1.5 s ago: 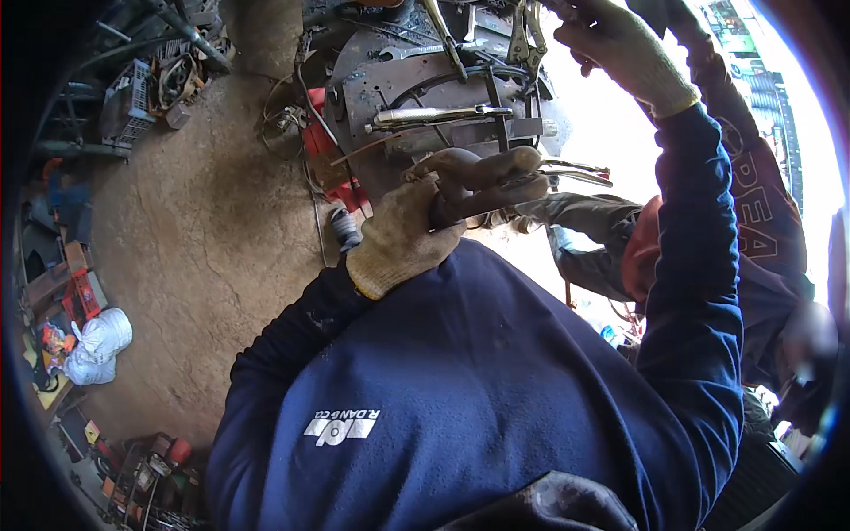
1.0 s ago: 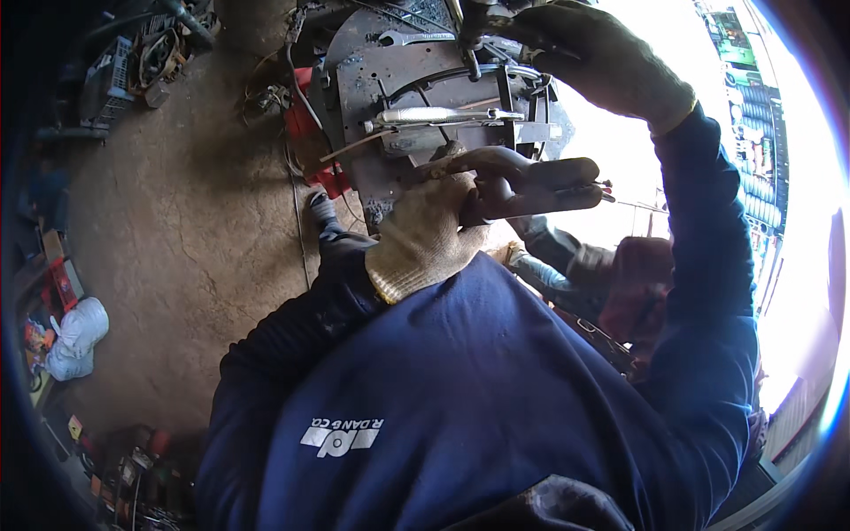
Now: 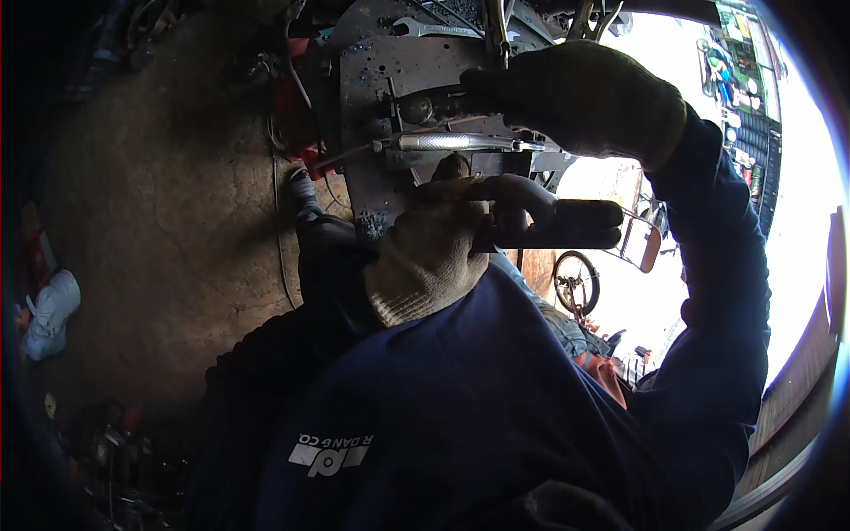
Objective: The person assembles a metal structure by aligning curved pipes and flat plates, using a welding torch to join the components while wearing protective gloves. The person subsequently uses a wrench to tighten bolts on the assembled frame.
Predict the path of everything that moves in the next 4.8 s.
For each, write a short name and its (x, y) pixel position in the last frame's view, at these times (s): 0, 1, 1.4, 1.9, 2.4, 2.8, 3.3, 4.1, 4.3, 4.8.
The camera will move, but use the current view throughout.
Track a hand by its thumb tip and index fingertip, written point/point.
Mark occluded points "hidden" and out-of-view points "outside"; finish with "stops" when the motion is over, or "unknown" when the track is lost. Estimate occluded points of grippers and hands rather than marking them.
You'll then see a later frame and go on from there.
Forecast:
welding electrode holder: (538, 218) (540, 213) (538, 211) (538, 212) (526, 209) (505, 190) (507, 187) (427, 179) (328, 200) (207, 126)
left hand: (487, 242)/(489, 205) (498, 232)/(491, 210) (491, 230)/(482, 212) (488, 229)/(479, 205) (485, 229)/(486, 202) (469, 232)/(468, 191) (467, 234)/(458, 197) (414, 250)/(420, 216) (360, 272)/(378, 243) (234, 204)/(260, 180)
right hand: (505, 109)/(474, 82) (512, 101)/(472, 90) (599, 3)/outside (501, 20)/(496, 19) (648, 178)/(646, 153) (473, 215)/(522, 185) (464, 171)/(495, 165) (444, 164)/(517, 161) (452, 166)/(523, 165) (457, 168)/(486, 165)

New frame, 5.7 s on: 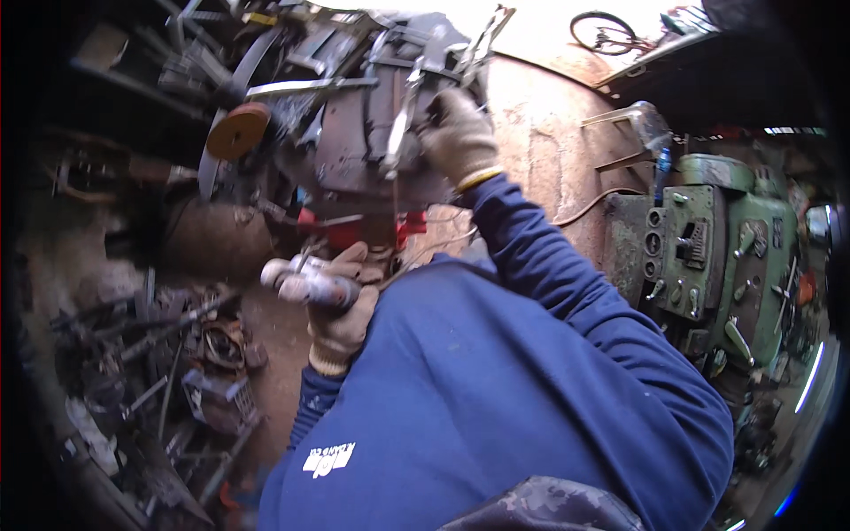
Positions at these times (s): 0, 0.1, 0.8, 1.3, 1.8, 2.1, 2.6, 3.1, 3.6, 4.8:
welding electrode holder: (312, 284) (314, 276) (341, 201) (339, 200) (345, 192) (353, 187) (353, 181) stops
left hand: (370, 290)/(363, 269) (368, 290)/(359, 270) (383, 241)/(362, 228) (382, 236)/(362, 225) (382, 232)/(363, 221) (384, 228)/(365, 220) (388, 217)/(373, 215) (389, 214)/(374, 213) (386, 214)/(361, 206) (389, 216)/(369, 210)

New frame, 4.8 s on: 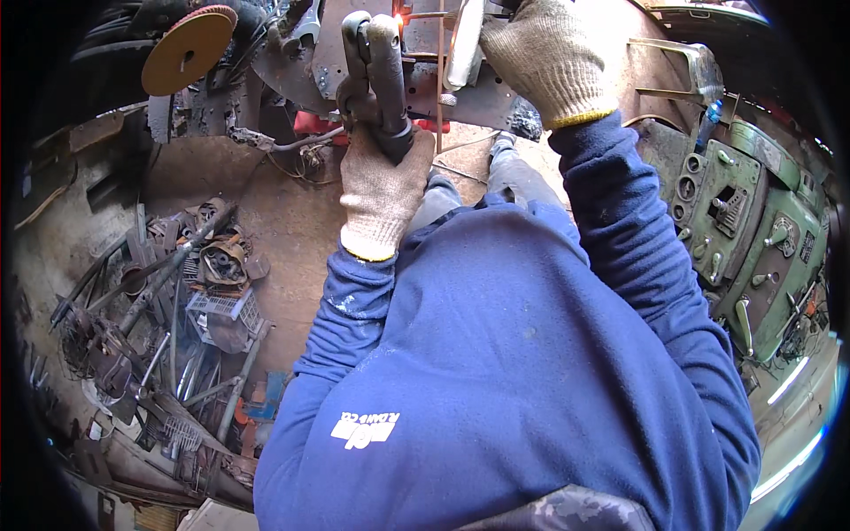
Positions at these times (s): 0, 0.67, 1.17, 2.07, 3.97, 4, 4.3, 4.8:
welding electrode holder: (380, 82) (374, 83) (375, 86) (372, 82) (344, 94) (344, 94) (346, 100) (343, 111)
left hand: (424, 133)/(394, 122) (425, 129)/(398, 116) (426, 127)/(406, 117) (425, 133)/(399, 123) (408, 140)/(384, 118) (408, 142)/(385, 121) (405, 146)/(381, 132) (401, 158)/(375, 147)
right hand: (488, 1)/(519, 2) outside (477, 0)/(502, 2) (477, 18)/(501, 14) (466, 9)/(508, 0) (468, 8)/(509, 1) (478, 6)/(511, 3) (469, 15)/outside

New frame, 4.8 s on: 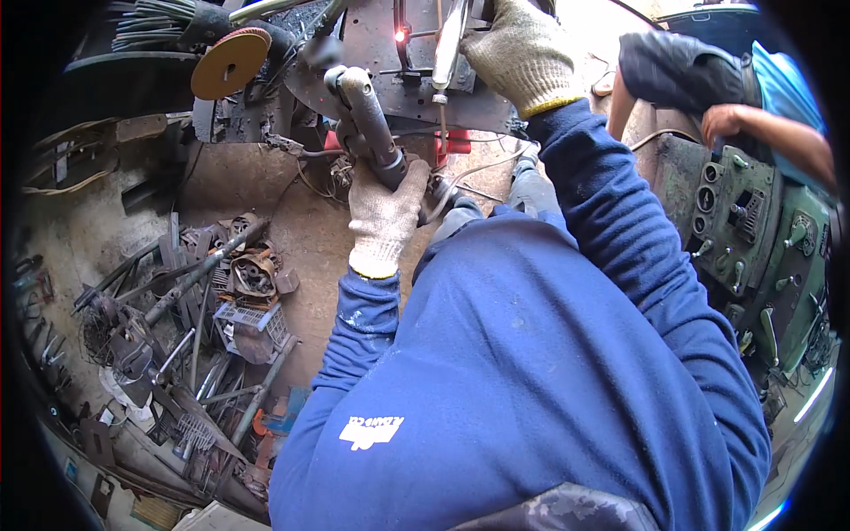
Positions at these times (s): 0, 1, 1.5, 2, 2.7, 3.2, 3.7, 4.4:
welding electrode holder: (365, 122) (340, 154) (343, 167) (474, 108) (634, 53) hidden hidden hidden
left hand: (417, 164)/(394, 155) (402, 189)/(383, 178) (408, 197)/(391, 187) (553, 166)/(528, 144) (667, 121)/(633, 71) (596, 83)/(584, 80) (527, 71)/(518, 77) (521, 87)/(499, 99)
right hand: (465, 32)/(483, 15) (506, 18)/(487, 26) (498, 26)/(489, 33) (539, 214)/(517, 152) (638, 129)/(625, 77) unknown

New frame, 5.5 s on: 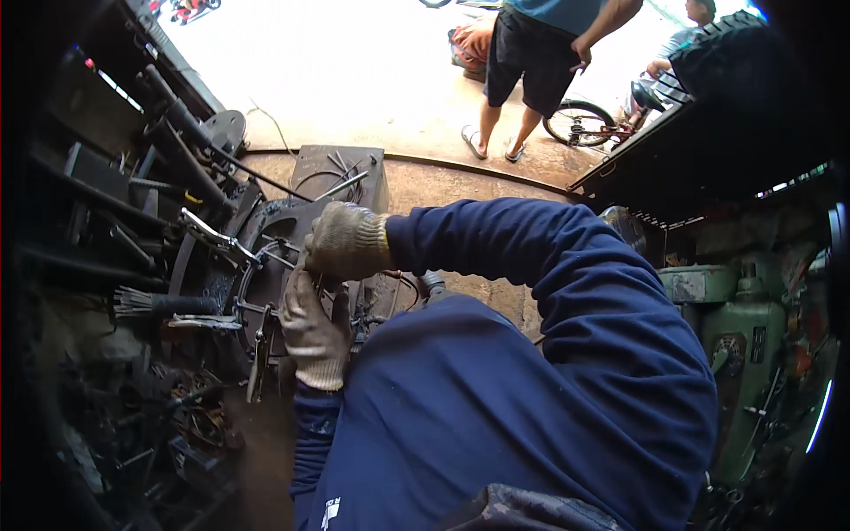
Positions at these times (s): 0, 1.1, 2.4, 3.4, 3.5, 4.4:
locking pliers with red-tipped lever: hidden hidden (415, 202) (324, 204) (331, 201) hidden
left hand: (334, 292)/(305, 268) (321, 278)/(310, 273) (371, 278)/(352, 251) (328, 376)/(314, 371) (309, 379)/(290, 375) (264, 368)/(251, 374)
right hand: (332, 270)/(331, 260) (324, 276)/(323, 267) (444, 168)/(430, 176) (331, 195)/(335, 193) (342, 191)/(346, 186) (374, 239)/(374, 227)

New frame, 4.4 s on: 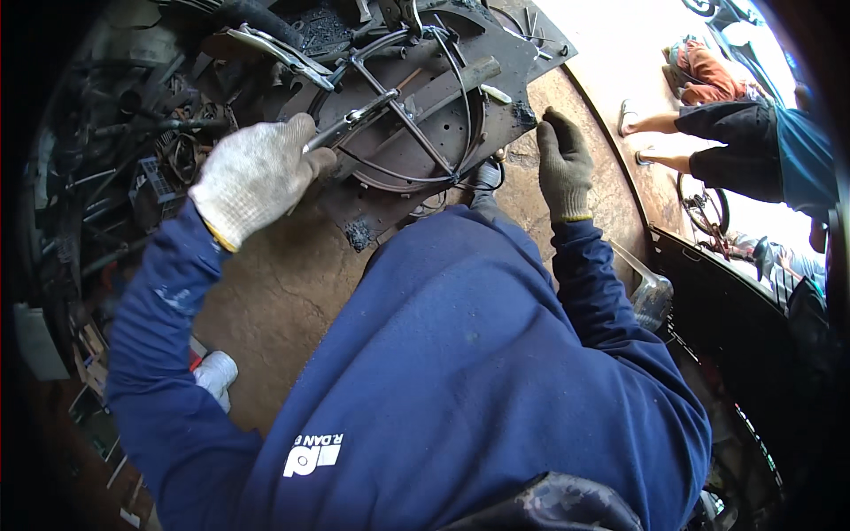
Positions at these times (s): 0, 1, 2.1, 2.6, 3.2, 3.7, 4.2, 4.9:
silver locking pliers with knurled handle: (343, 126) (549, 59) (508, 40) (514, 45) hidden hidden hidden hidden
tarnished steel locking pliers: (406, 13) (406, 13) (406, 13) (406, 13) (406, 13) outside outside (526, 35)
left hand: (317, 152)/(293, 147) (531, 120)/(505, 90) (324, 155)/(335, 162) (316, 157)/(329, 163) (293, 140)/(289, 149) (427, 146)/(421, 127) (416, 146)/(418, 129) (396, 169)/(397, 148)
right hand: (543, 125)/(548, 113) (560, 73)/(538, 61) (507, 30)/(514, 40) (516, 33)/(514, 34) outside outside unknown

